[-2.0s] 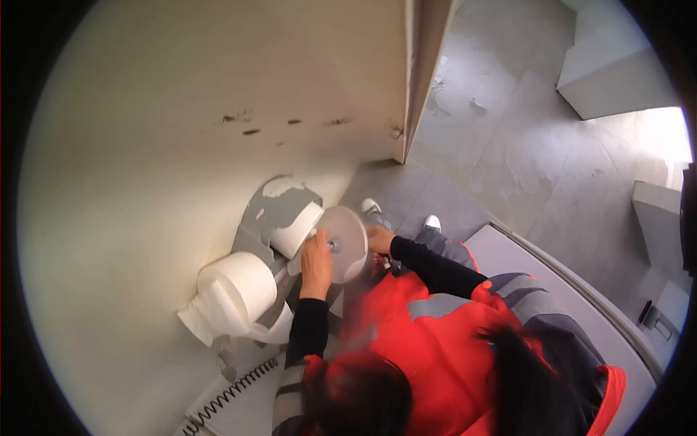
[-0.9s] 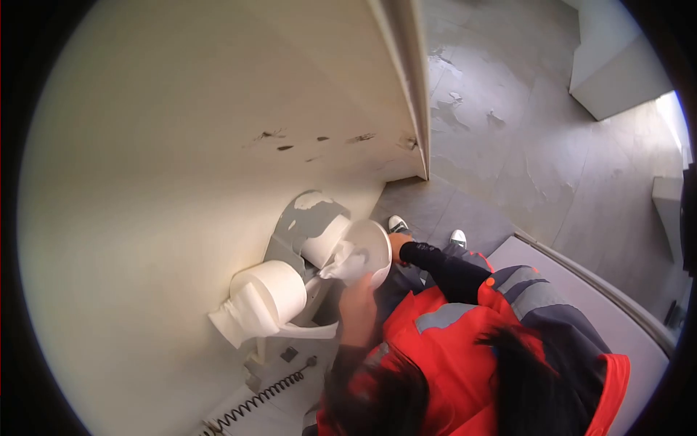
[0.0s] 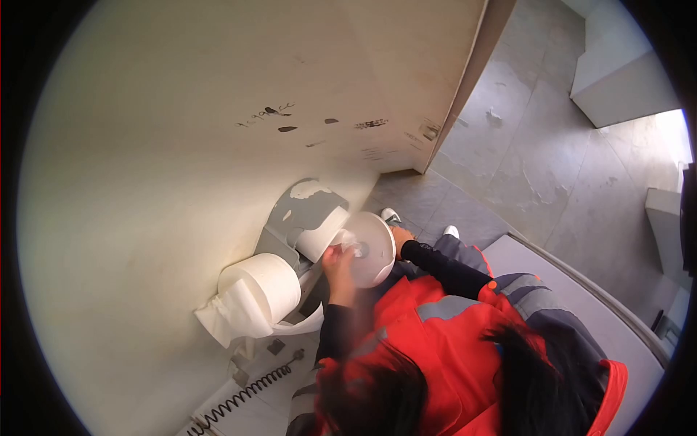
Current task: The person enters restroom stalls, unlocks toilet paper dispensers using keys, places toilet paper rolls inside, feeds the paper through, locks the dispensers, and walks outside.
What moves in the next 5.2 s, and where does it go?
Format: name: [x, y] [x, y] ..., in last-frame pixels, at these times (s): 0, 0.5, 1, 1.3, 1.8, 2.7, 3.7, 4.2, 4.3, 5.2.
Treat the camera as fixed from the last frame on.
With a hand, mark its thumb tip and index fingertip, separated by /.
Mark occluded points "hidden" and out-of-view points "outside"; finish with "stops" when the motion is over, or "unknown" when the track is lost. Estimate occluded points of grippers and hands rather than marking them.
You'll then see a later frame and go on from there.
round white cover of grey dispenser: [365, 250] [364, 250] [363, 250] [361, 249] [360, 251] [361, 252] [362, 250] [361, 249] [361, 249] [345, 243]
left hand: [353, 247]/[342, 236] [346, 242]/[340, 233] [340, 235]/[343, 229] [356, 238]/[347, 228] [326, 252]/[331, 237] [355, 248]/[349, 239] [358, 256]/[353, 242] [352, 253]/[349, 240] [344, 251]/[344, 239] [333, 287]/[324, 279]
right hand: [383, 252]/[384, 237] [380, 248]/[381, 239] [378, 250]/[376, 242] [370, 254]/[365, 244] [374, 254]/[369, 241] [372, 251]/[370, 242] [376, 250]/[378, 242] [369, 253]/[368, 245] [367, 251]/[366, 243] [352, 270]/[356, 255]

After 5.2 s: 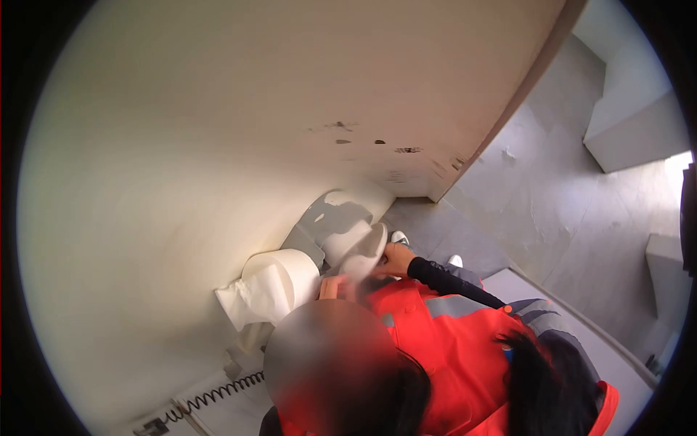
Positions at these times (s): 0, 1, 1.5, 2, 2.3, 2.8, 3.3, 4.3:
round white cover of grey dispenser: [365, 252] [346, 240] stops
large white toilet paper roll: [284, 279] [284, 279] [284, 279] [284, 279] [284, 279] [284, 279] [279, 278] [553, 218]
folded sheet of toilet paper: [248, 300] [248, 300] [248, 300] [248, 300] [248, 300] [235, 301] [223, 314] [353, 303]
twisted strip of toilet paper: hidden [379, 245] [434, 297] [395, 339] [315, 368] [278, 362] [235, 351] [358, 277]
bunch of keys: hidden hidden [465, 296] [414, 333] [345, 320] hidden hidden hidden
left hand: [354, 285]/[347, 277] [360, 273]/[340, 260] [389, 291]/[389, 278] [399, 331]/[403, 318] [297, 363]/[301, 359] [271, 335]/[228, 320] [208, 348]/[202, 340] [317, 299]/[327, 282]
right hand: [370, 274]/[374, 263] [389, 238]/[400, 242] [432, 283]/[439, 284] [387, 322]/[385, 317] [338, 324]/[313, 309] [242, 316]/[242, 313] [269, 291]/[290, 258] [578, 240]/[594, 208]

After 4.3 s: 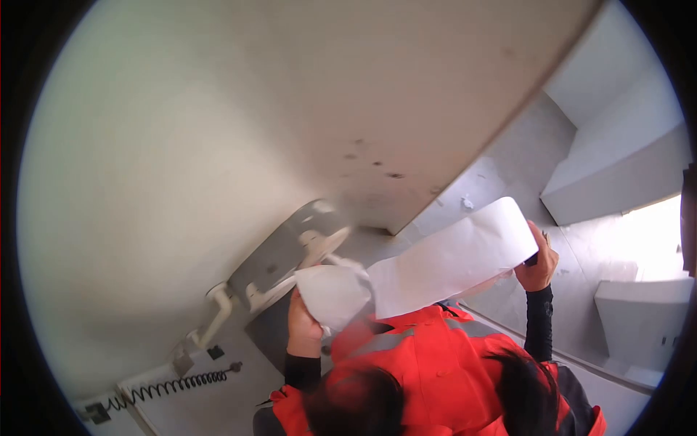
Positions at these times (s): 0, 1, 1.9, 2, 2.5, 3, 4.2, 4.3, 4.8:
large white toilet paper roll: [502, 234] [543, 134] [370, 36] [353, 40] [268, 65] [244, 68] [220, 86] [218, 93] [191, 116]
folded sheet of toilet paper: [331, 294] [487, 161] [305, 64] [284, 63] [210, 85] [203, 85] [197, 81] stops
twisted strip of toilet paper: [347, 265] hidden [326, 61] [302, 55] hidden hidden hidden hidden hidden
bunch of keys: hidden hidden hidden hidden hidden hidden hidden [205, 59] [178, 78]
stall door with green edge: hidden hidden [219, 56] [217, 58] [160, 127] [156, 112] [138, 116] [131, 129] [131, 129]
left hand: [309, 279]/[320, 267] [493, 160]/[493, 152] [303, 61]/[301, 61] [285, 59]/[281, 60] [211, 85]/[208, 89] [208, 83]/[201, 94] [195, 85]/[205, 72] [189, 91]/[199, 78] [176, 90]/[183, 87]
right hand: [521, 247]/[532, 222] [558, 141]/[562, 137] [380, 20]/[374, 17] [360, 20]/[354, 19] [263, 48]/[261, 48] [238, 52]/[238, 54] [209, 60]/[207, 65] [198, 59]/[202, 66] [176, 72]/[172, 79]

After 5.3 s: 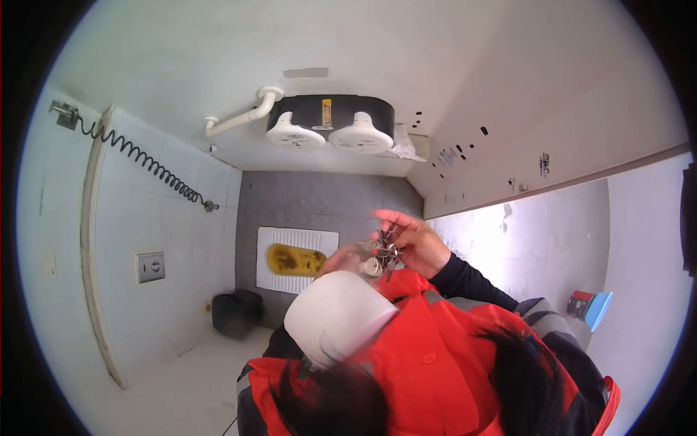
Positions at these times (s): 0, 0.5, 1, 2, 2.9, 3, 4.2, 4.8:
large white toilet paper roll: [339, 317] [337, 320] [335, 323] [329, 317] [312, 301] [310, 296] [302, 286] [302, 278]
bunch of keys: [382, 254] [379, 258] [367, 273] [366, 258] [409, 105] [403, 99] [369, 119] hidden
left hand: [356, 254]/[367, 244] [355, 260]/[362, 250] [356, 266]/[364, 265] [346, 253]/[351, 255] [309, 246]/[324, 251] [306, 242]/[321, 248] [300, 233]/[316, 239] [301, 228]/[316, 235]
right hand: [398, 244]/[377, 217] [394, 250]/[380, 224] [372, 265]/[360, 258] [360, 258]/[351, 246] [370, 114]/[373, 113] [367, 112]/[368, 111] [363, 122]/[364, 113] [360, 125]/[357, 120]

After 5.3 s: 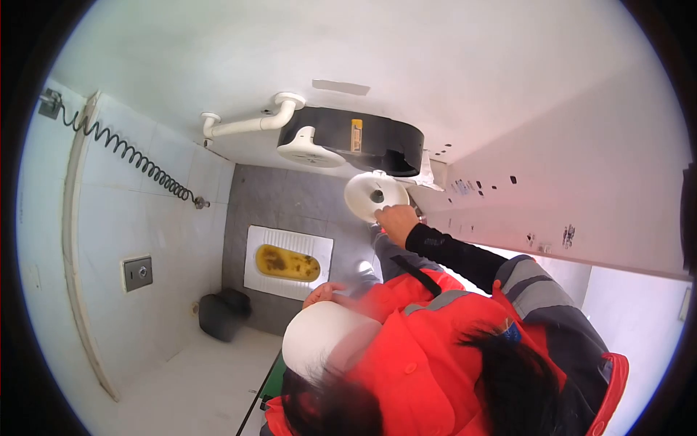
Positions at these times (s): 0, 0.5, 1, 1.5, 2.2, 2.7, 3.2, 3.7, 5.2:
large white toilet paper roll: [330, 341] [351, 294] [362, 229] [400, 196] [388, 169] stops
bunch of keys: hidden [436, 258] [422, 268] [389, 250] [377, 209] [388, 246] [407, 268] hidden hidden
left hand: [328, 285]/[342, 289] [349, 266]/[352, 268] [371, 208]/[371, 210] [368, 175]/[377, 189] [378, 168]/[376, 172] [384, 186]/[390, 187] [384, 173]/[388, 179] [405, 226]/[426, 211] [406, 216]/[401, 217]
right hand: [386, 222]/[384, 220] [426, 268]/[419, 263] [392, 235]/[393, 241] [397, 217]/[384, 228] [382, 176]/[375, 185] [377, 220]/[378, 218] [399, 239]/[399, 243] [404, 233]/[407, 235] [417, 223]/[418, 219]

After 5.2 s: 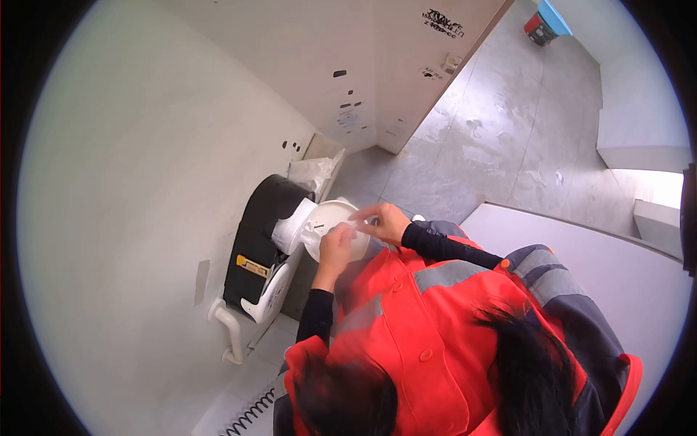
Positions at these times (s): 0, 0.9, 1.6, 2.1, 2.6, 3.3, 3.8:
bunch of keys: hidden [385, 249] hidden hidden [368, 246] stops
left hand: [350, 231]/[351, 233] [347, 233]/[346, 234] [333, 233]/[333, 235] [322, 237]/[323, 235] stops
right hand: [360, 227]/[356, 221] [357, 233]/[358, 229] [373, 236]/[364, 232] [358, 234]/[354, 231] [340, 235]/[339, 232] stops

